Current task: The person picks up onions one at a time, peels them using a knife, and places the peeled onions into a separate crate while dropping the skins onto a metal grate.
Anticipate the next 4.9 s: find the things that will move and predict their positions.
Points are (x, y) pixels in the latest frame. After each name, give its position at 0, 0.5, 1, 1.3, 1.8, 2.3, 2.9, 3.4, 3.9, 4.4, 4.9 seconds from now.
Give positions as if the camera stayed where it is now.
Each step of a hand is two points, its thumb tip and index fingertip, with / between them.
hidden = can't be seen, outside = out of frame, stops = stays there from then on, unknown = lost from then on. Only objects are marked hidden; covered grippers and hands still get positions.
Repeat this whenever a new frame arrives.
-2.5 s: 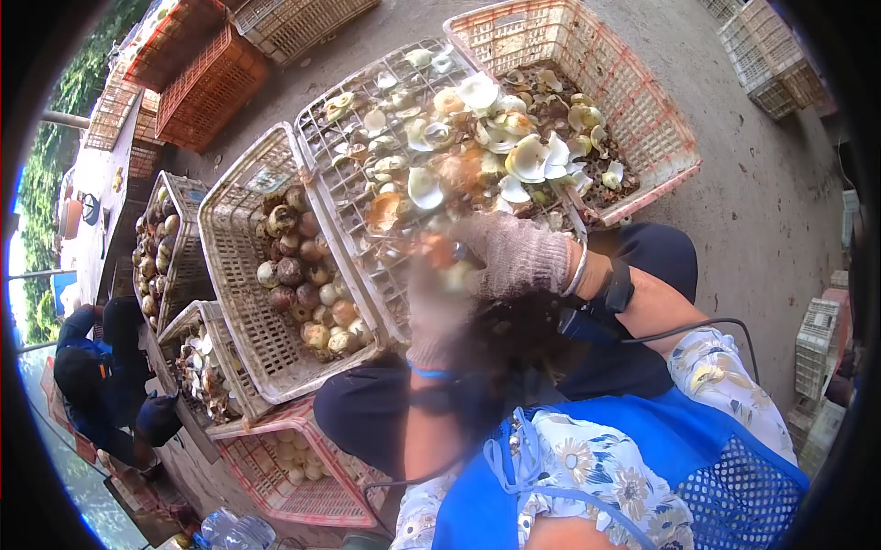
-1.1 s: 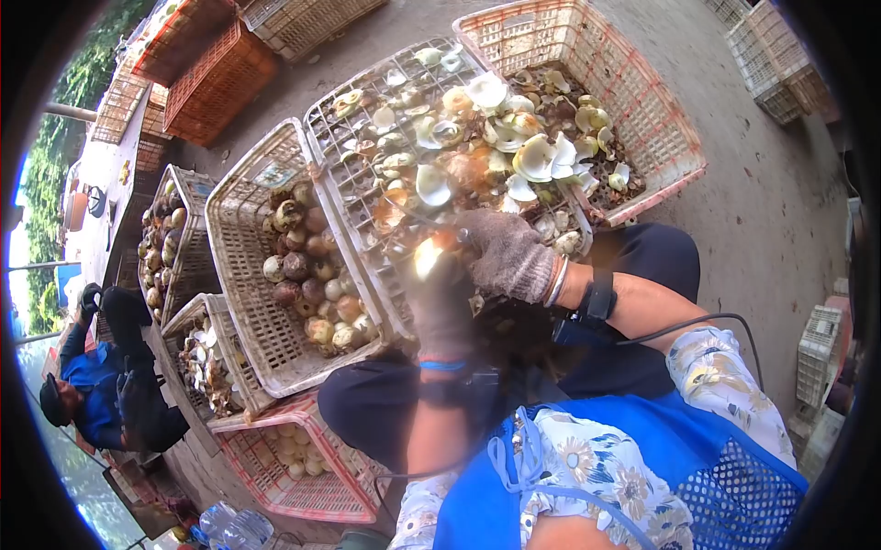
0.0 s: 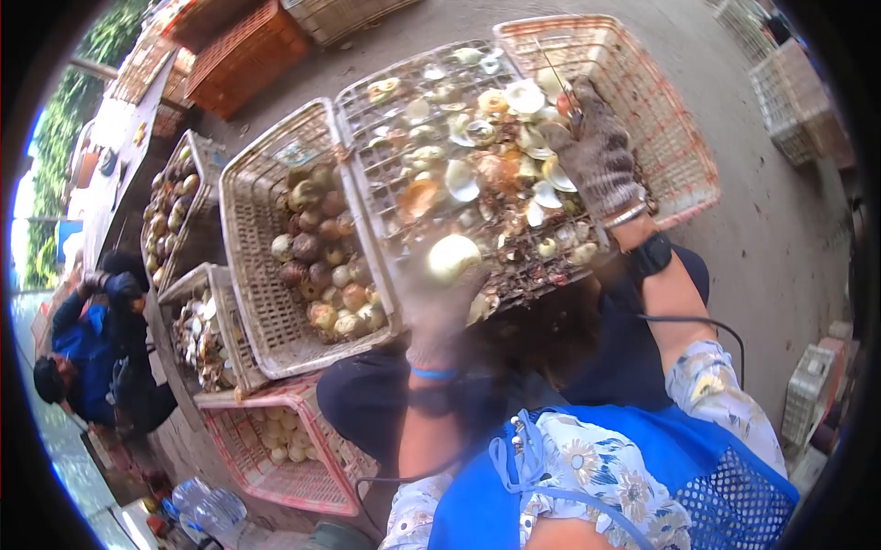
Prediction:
curved peeling knife: (562, 85) (470, 185) (482, 185) (483, 175) (436, 188) (500, 159) (448, 244) (445, 247) (454, 233) (451, 237) (466, 227)
large yellow-green onion: hidden hidden hidden hidden (264, 219) (466, 226) (388, 217) (384, 216) (391, 220) (383, 234) (390, 239)
left hand: (473, 266)/(446, 236) (259, 385)/(235, 376) (295, 279)/(285, 255) (302, 277)/(287, 262) (280, 239)/(282, 216) (494, 269)/(419, 173) (322, 235)/(378, 187) (375, 222)/(374, 216) (400, 240)/(389, 213) (397, 264)/(379, 220) (393, 241)/(400, 222)
right hand: (547, 122)/(571, 91) (477, 211)/(473, 191) (478, 222)/(468, 194) (472, 218)/(469, 195) (455, 232)/(456, 209) (500, 206)/(476, 203) (486, 258)/(476, 214) (483, 269)/(467, 219) (494, 223)/(484, 205) (486, 234)/(483, 223) (482, 268)/(475, 254)

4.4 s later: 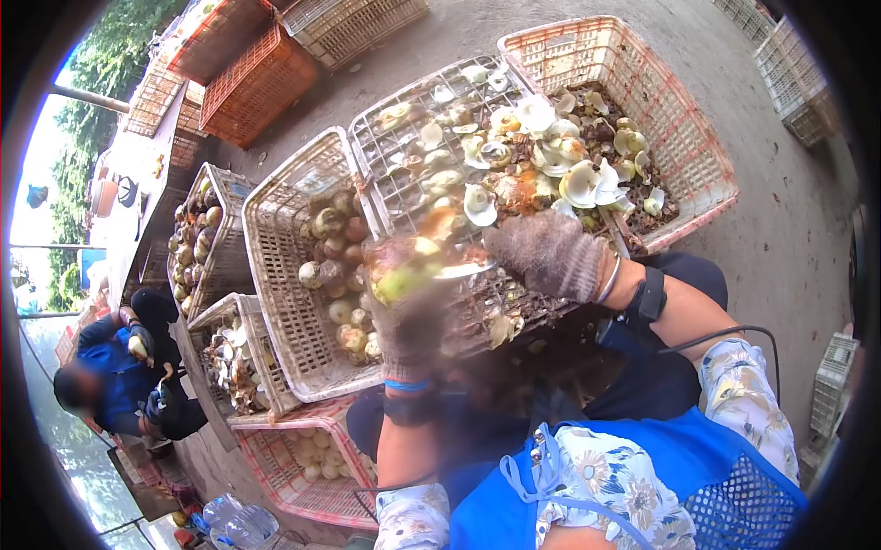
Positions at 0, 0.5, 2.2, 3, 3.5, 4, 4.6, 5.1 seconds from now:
curved peeling knife: (471, 268) (485, 256) (508, 251) (482, 270) (467, 272) (469, 271) (527, 151) (513, 195)
large yellow-green onion: (405, 269) (412, 273) (471, 252) (424, 261) (427, 261) (428, 265) (442, 256) (465, 268)
left hand: (419, 298)/(400, 255) (414, 276)/(421, 255) (488, 284)/(484, 254) (451, 277)/(438, 247) (460, 267)/(428, 238) (469, 289)/(429, 238) (424, 274)/(441, 233) (493, 295)/(464, 244)
right hand: (505, 263)/(501, 252) (503, 297)/(495, 282) (501, 258)/(509, 253) (509, 291)/(512, 266) (502, 286)/(495, 268) (504, 273)/(499, 261) (512, 195)/(516, 186) (516, 227)/(516, 202)

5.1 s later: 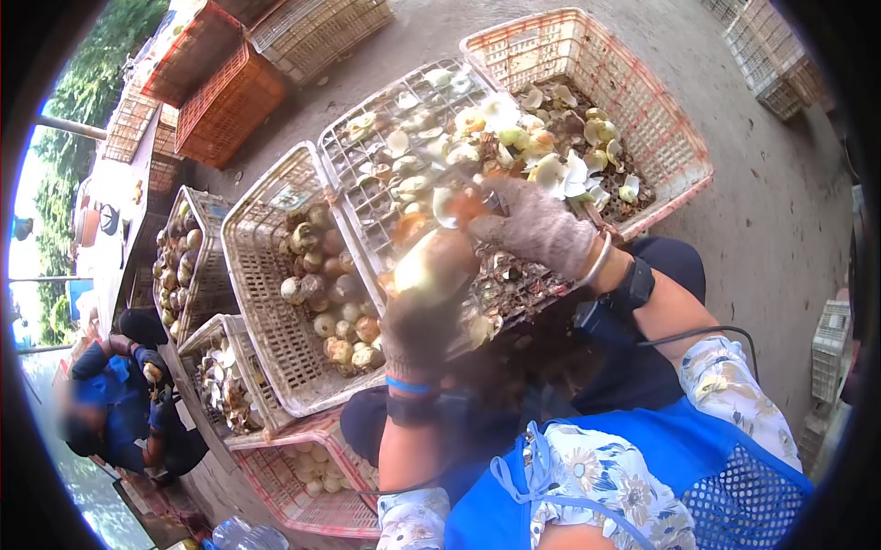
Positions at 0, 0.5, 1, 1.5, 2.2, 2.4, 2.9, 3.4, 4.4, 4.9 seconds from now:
curved peeling knife: (475, 190) (449, 266) (444, 258) (429, 265) (439, 245) (438, 247) (459, 202) (466, 235) (459, 182) (478, 172)
large yellow-green onion: (432, 267) (388, 254) (409, 251) (372, 257) (386, 260) (384, 260) (415, 263) (441, 266) (414, 248) (435, 260)
left hand: (461, 291)/(431, 242) (404, 252)/(378, 231) (430, 270)/(408, 240) (339, 266)/(362, 236) (358, 272)/(379, 241) (380, 266)/(389, 247) (416, 265)/(421, 239) (453, 276)/(451, 244) (450, 274)/(395, 224) (460, 267)/(424, 230)
right hand: (480, 221)/(479, 196) (459, 293)/(454, 265) (451, 287)/(441, 258) (480, 266)/(465, 237) (465, 290)/(465, 276) (483, 261)/(474, 240) (454, 243)/(454, 208) (472, 246)/(469, 233) (470, 232)/(461, 215) (477, 202)/(477, 193)

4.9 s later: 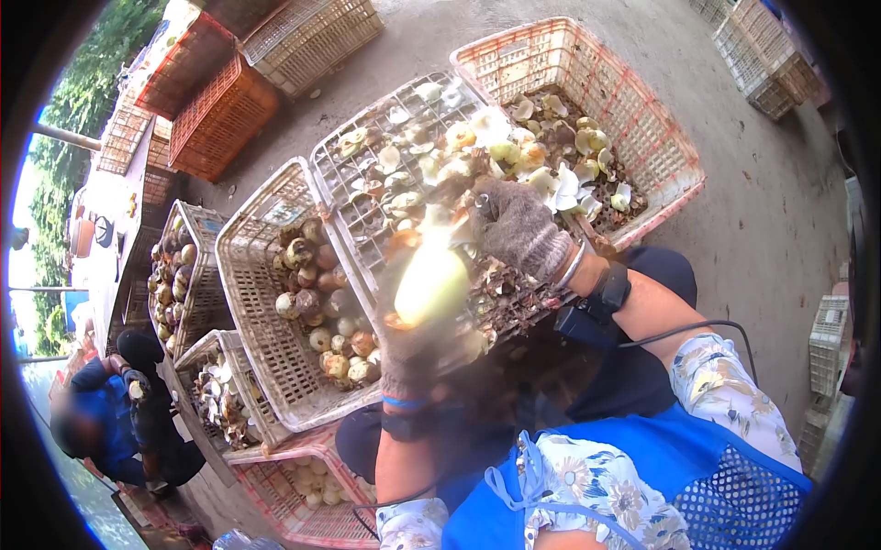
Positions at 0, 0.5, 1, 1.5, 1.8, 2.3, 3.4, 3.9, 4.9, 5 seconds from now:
curved peeling knife: (471, 195) (467, 195) (464, 250) (486, 170) (415, 286) (412, 286) (475, 171) (459, 247) (446, 209) (445, 192)
large yellow-green onion: (429, 286) (443, 282) (426, 265) (393, 268) (365, 273) (366, 280) (424, 282) (440, 284) (456, 290) (457, 291)
left hand: (454, 292)/(418, 256) (456, 299)/(405, 245) (459, 273)/(411, 239) (386, 300)/(390, 253) (326, 302)/(355, 261) (343, 291)/(364, 261) (442, 283)/(429, 259) (479, 308)/(422, 260) (496, 323)/(439, 249) (493, 330)/(436, 248)
right hand: (470, 226)/(470, 216) (462, 281)/(440, 246) (456, 258)/(461, 237) (476, 214)/(488, 178) (471, 279)/(452, 252) (462, 279)/(446, 259) (462, 202)/(468, 177) (467, 274)/(449, 247) (471, 286)/(465, 272) (477, 273)/(455, 261)

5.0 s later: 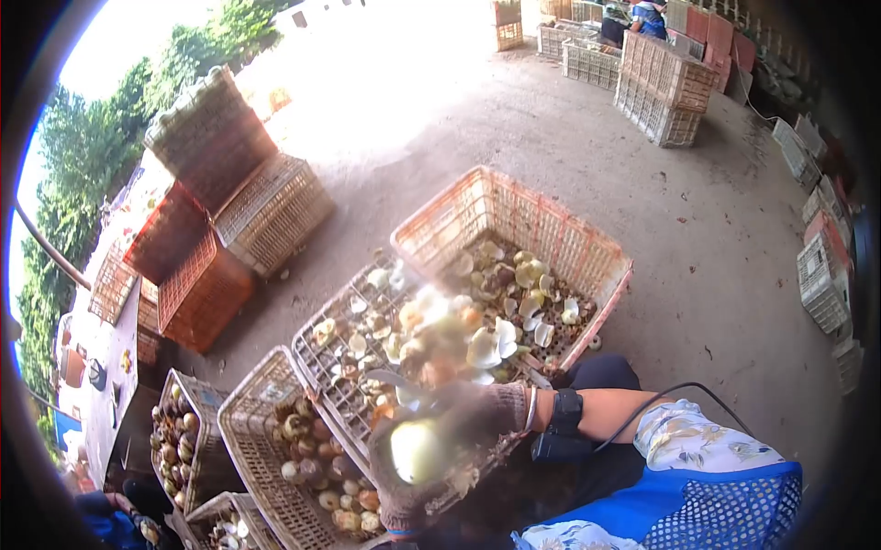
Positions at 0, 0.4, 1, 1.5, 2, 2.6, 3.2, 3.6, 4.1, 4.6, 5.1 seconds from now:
curved peeling knife: (396, 382) (390, 377) (423, 374) (408, 424) (395, 410) (420, 416) (421, 421) (432, 350) (367, 484) (413, 441) (400, 410)
large yellow-green onion: (418, 450) (424, 442) (403, 452) (432, 460) (421, 472) (412, 443) (410, 444) (357, 459) (321, 546) outside hidden
left hand: (450, 470)/(398, 423) (451, 478)/(402, 430) (432, 463)/(369, 420) (435, 461)/(410, 427) (452, 481)/(380, 425) (436, 452)/(397, 419) (443, 460)/(380, 422) (370, 483)/(332, 435) outside/(307, 527) outside (287, 494)/(276, 490)
right hand: (431, 434)/(417, 428) (425, 423)/(419, 421) (420, 399)/(419, 377) (439, 455)/(416, 434) (428, 444)/(418, 437) (418, 424)/(414, 418) (420, 434)/(416, 422) (427, 373)/(432, 350) (368, 500)/(360, 482) (417, 459)/(414, 453) (426, 426)/(410, 411)

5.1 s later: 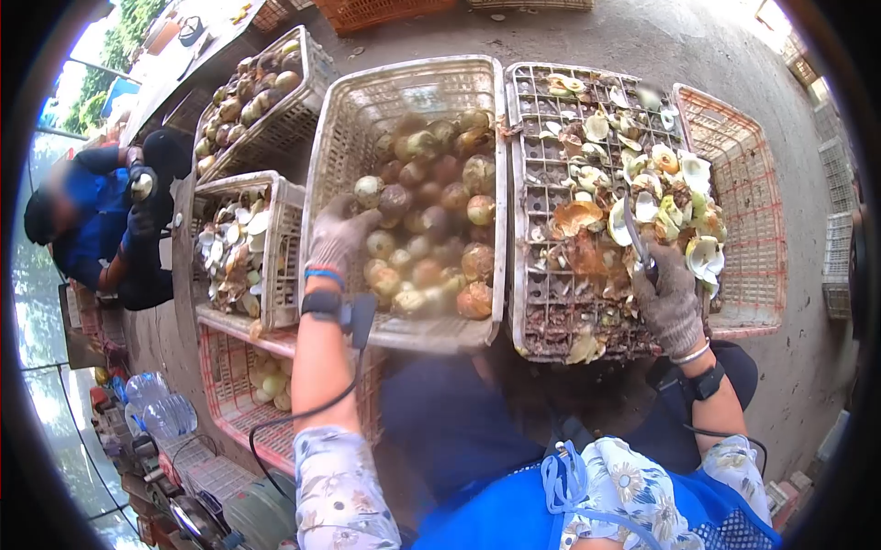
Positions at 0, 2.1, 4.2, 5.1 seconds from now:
curved peeling knife: (636, 236) (703, 276) (655, 265) (708, 253)
dark brown onion: (394, 199) (660, 271) (615, 293) (658, 279)
left hand: (371, 215)/(354, 200) (664, 263)/(660, 245) (612, 286)/(611, 278) (653, 302)/(644, 252)
right hand: (644, 277)/(648, 248) (700, 295)/(700, 277) (646, 319)/(650, 283) (690, 290)/(672, 280)

